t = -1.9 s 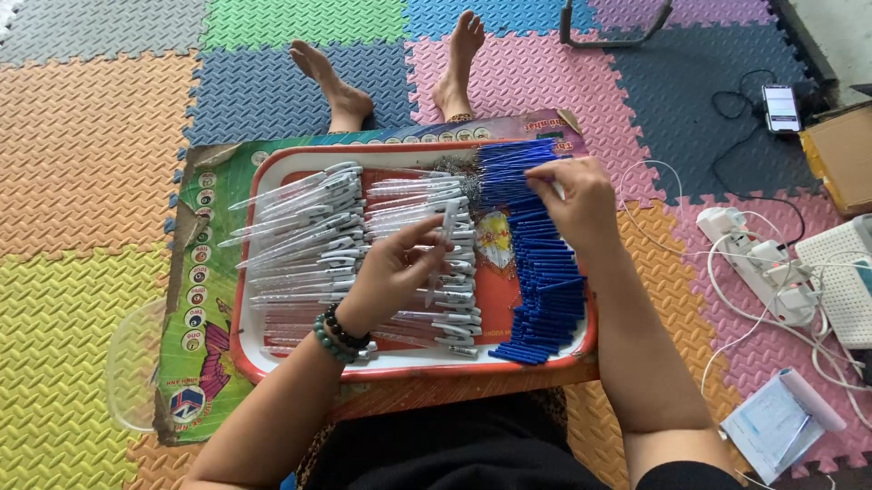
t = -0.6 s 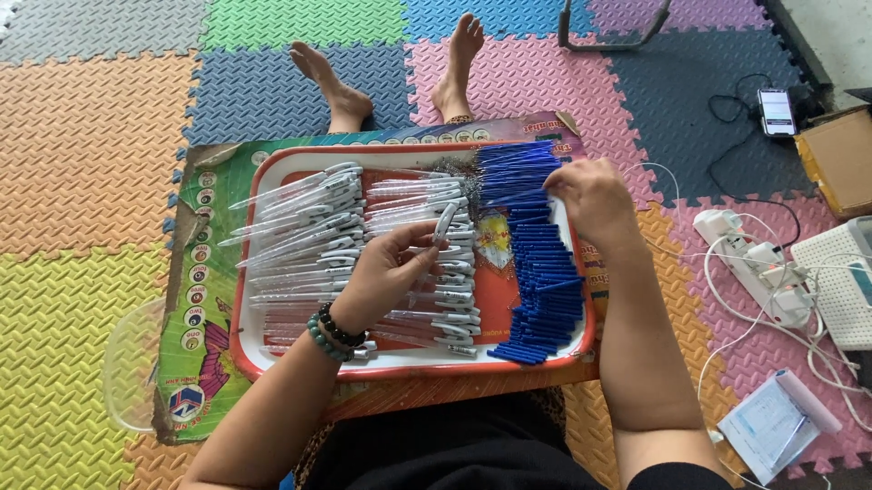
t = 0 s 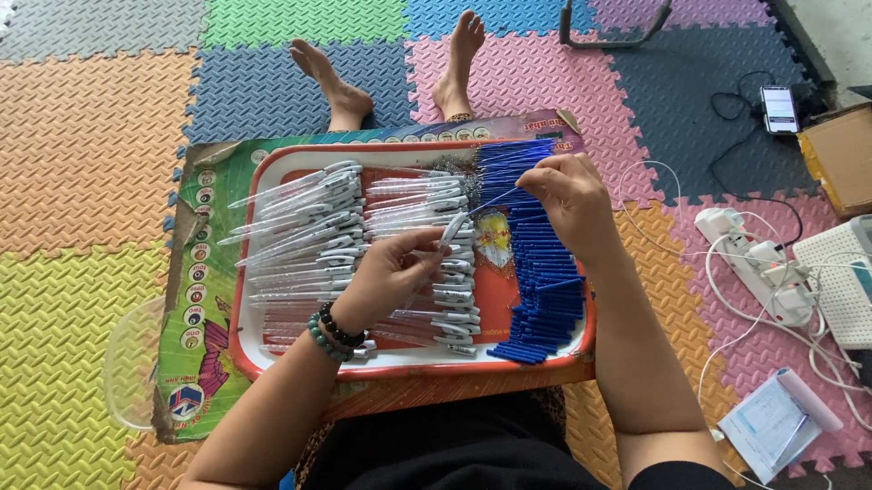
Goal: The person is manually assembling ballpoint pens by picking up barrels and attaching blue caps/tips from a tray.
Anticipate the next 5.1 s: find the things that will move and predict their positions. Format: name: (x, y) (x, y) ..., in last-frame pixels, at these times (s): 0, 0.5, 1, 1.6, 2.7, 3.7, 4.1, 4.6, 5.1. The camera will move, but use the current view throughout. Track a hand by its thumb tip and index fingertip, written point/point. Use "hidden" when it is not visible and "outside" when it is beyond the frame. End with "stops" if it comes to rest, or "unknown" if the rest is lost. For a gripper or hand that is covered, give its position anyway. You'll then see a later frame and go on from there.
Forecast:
clear pen barrel with white clip: (443, 245) (448, 250) (441, 251) (445, 249) (450, 250) (449, 257) (451, 257) (261, 290) (111, 318)
thin blue ink refill: (496, 199) (479, 219) hidden hidden hidden hidden hidden hidden hidden
blue plastic pen plunger: hidden hidden hidden (481, 215) (486, 217) (474, 236) (474, 237) hidden hidden
left hand: (439, 256)/(447, 230) (441, 263)/(449, 237) (437, 259)/(446, 226) (440, 264)/(450, 231) (438, 263)/(451, 233) (437, 268)/(449, 243) (440, 268)/(453, 243) (367, 241)/(373, 213) (106, 335)/(108, 326)
right hand: (524, 181)/(515, 182) (508, 196)/(495, 189) (533, 209)/(535, 206) (498, 212)/(492, 209) (498, 204)/(497, 205) (480, 227)/(479, 235) (481, 221)/(488, 249) (516, 191)/(518, 193) (523, 209)/(525, 203)

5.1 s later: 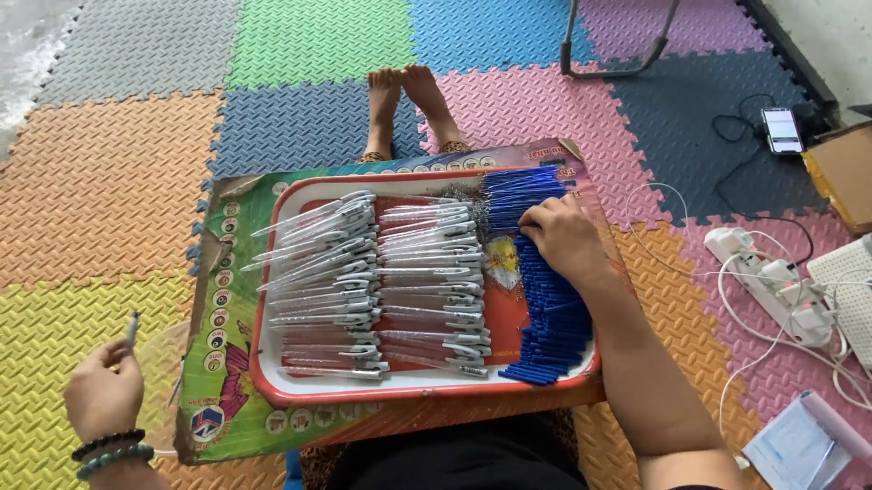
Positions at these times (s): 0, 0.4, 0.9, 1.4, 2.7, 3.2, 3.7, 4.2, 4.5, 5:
clear pen barrel with white clip: hidden hidden (444, 226) (446, 242) (458, 275) (458, 273) (457, 274) (456, 276) (448, 274) (447, 270)
left hand: (125, 357)/(126, 348) (292, 246)/(289, 203) (435, 235)/(436, 227) (454, 250)/(461, 234) (454, 282)/(464, 259) (455, 283)/(464, 258) (454, 283)/(463, 257) (452, 283)/(462, 258) (448, 279)/(456, 253) (446, 276)/(451, 251)
right hand: (524, 228)/(526, 223) (499, 255)/(503, 247) (501, 259)/(504, 248) (514, 228)/(519, 220) (494, 252)/(494, 245) (490, 254)/(493, 248) (483, 254)/(483, 244) (483, 250)/(476, 244) (532, 215)/(530, 209) (526, 207)/(521, 204)

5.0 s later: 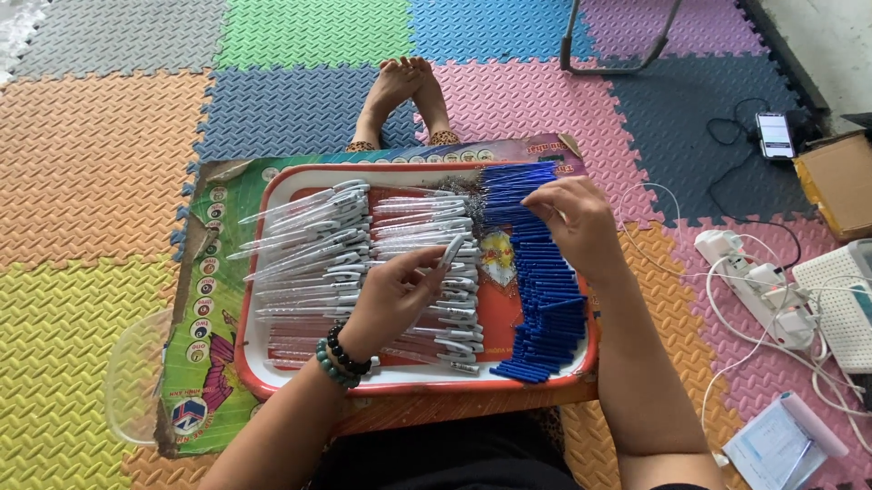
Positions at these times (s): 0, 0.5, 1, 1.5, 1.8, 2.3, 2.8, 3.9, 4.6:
clear pen barrel with white clip: (443, 267) (448, 267) (448, 266) (443, 264) (435, 263) (445, 264) (451, 265) (461, 274) (461, 273)
thin blue ink refill: (510, 206) (489, 231) hidden hidden hidden hidden hidden hidden hidden
left hand: (442, 273)/(448, 247) (440, 276)/(449, 250) (443, 279)/(454, 252) (441, 279)/(447, 246) (435, 279)/(437, 241) (438, 281)/(449, 248) (441, 286)/(453, 252) (445, 297)/(460, 266) (445, 296)/(460, 268)
right hand: (524, 204)/(520, 202) (512, 217)/(502, 216) (502, 227)/(491, 216) (532, 238)/(537, 233) (533, 237)/(537, 233) (510, 218)/(505, 215) (510, 215)/(504, 212) (503, 228)/(503, 218) (505, 225)/(503, 217)

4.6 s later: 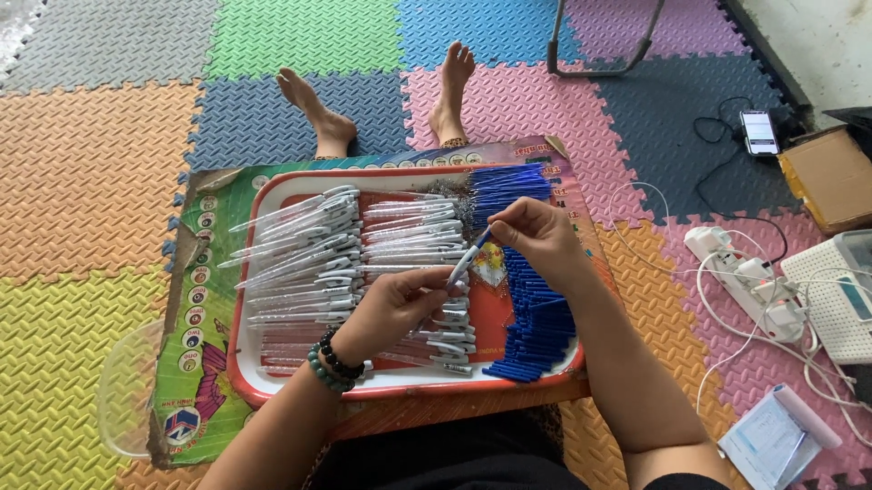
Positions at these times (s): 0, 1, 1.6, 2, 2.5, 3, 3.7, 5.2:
clear pen barrel with white clip: (455, 275) (456, 272) (454, 270) (434, 270) (92, 320) hidden hidden hidden
left hand: (439, 298)/(453, 270) (441, 293)/(452, 264) (439, 293)/(449, 269) (428, 282)/(438, 259) (92, 338)/(84, 330) (100, 310)/(76, 289) (410, 272)/(430, 258) (413, 276)/(422, 260)
right hand: (497, 226)/(495, 218) (498, 229)/(494, 223) (482, 241)/(475, 239) (491, 227)/(483, 220) (490, 252)/(496, 244) (500, 244)/(490, 234) (490, 223)/(490, 221) (521, 197)/(519, 195)

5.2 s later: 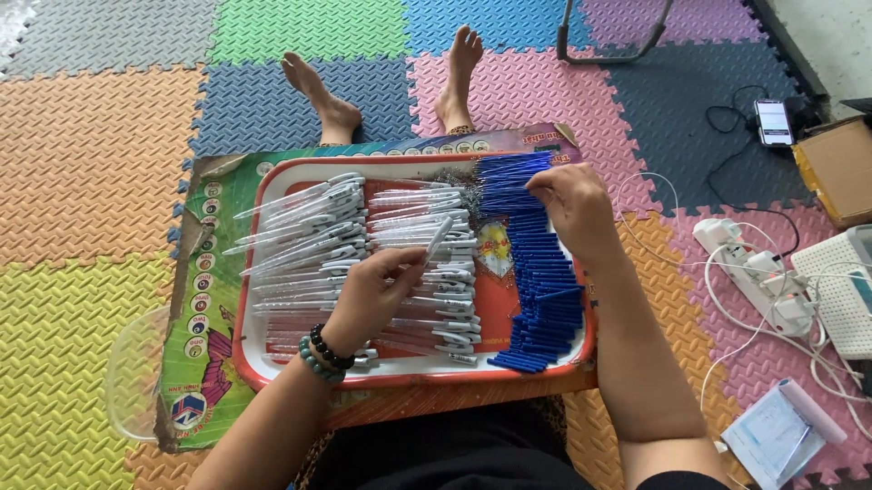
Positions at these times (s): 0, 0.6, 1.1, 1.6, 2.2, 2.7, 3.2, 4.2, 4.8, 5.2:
clear pen barrel with white clip: (431, 250) (432, 256) (445, 262) (447, 263) (425, 248) (423, 259) (438, 272) (444, 268) stops
thin blue ink refill: (512, 188) (489, 211) (488, 228) hidden hidden hidden hidden hidden hidden hidden
left hand: (417, 269)/(426, 253) (417, 272)/(429, 253) (427, 276)/(437, 261) (430, 278)/(439, 261) (413, 273)/(420, 250) (419, 278)/(424, 248) (428, 291)/(440, 262) (423, 289)/(441, 258) (421, 289)/(436, 263) (423, 290)/(435, 268)
right hand: (528, 189)/(526, 186) (513, 198)/(507, 197) (511, 212)/(501, 213) (494, 227)/(486, 224) (526, 236)/(528, 232) (518, 222)/(516, 204) (488, 232)/(478, 229) (491, 227)/(493, 209) (486, 234)/(481, 226) (476, 242)/(473, 241)

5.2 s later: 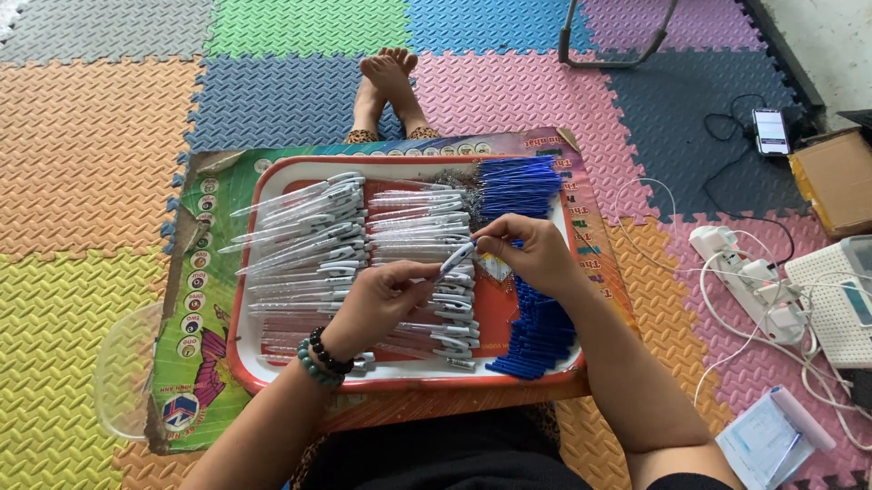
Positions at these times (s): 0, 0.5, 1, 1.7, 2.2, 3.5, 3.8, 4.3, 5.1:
clear pen barrel with white clip: (447, 267) (450, 268) (95, 234) hidden hidden hidden hidden hidden hidden
clear pen barrel with white clip: hidden hidden hidden hidden (439, 247) (486, 219) (488, 229) (484, 237) (449, 237)
left hand: (425, 289)/(438, 267) (426, 293)/(439, 271) (124, 286)/(95, 251) (90, 295)/(66, 277) (411, 262)/(433, 254) (481, 236)/(481, 213) (478, 248)/(481, 225) (474, 255)/(479, 233) (447, 259)/(444, 224)
right hand: (480, 242)/(476, 241) (478, 248)/(477, 243) (500, 257)/(494, 240) (495, 258)/(501, 249) (498, 239)/(500, 234) (492, 238)/(496, 226) (521, 196)/(525, 186) (521, 200)/(526, 187) (527, 205)/(527, 198)

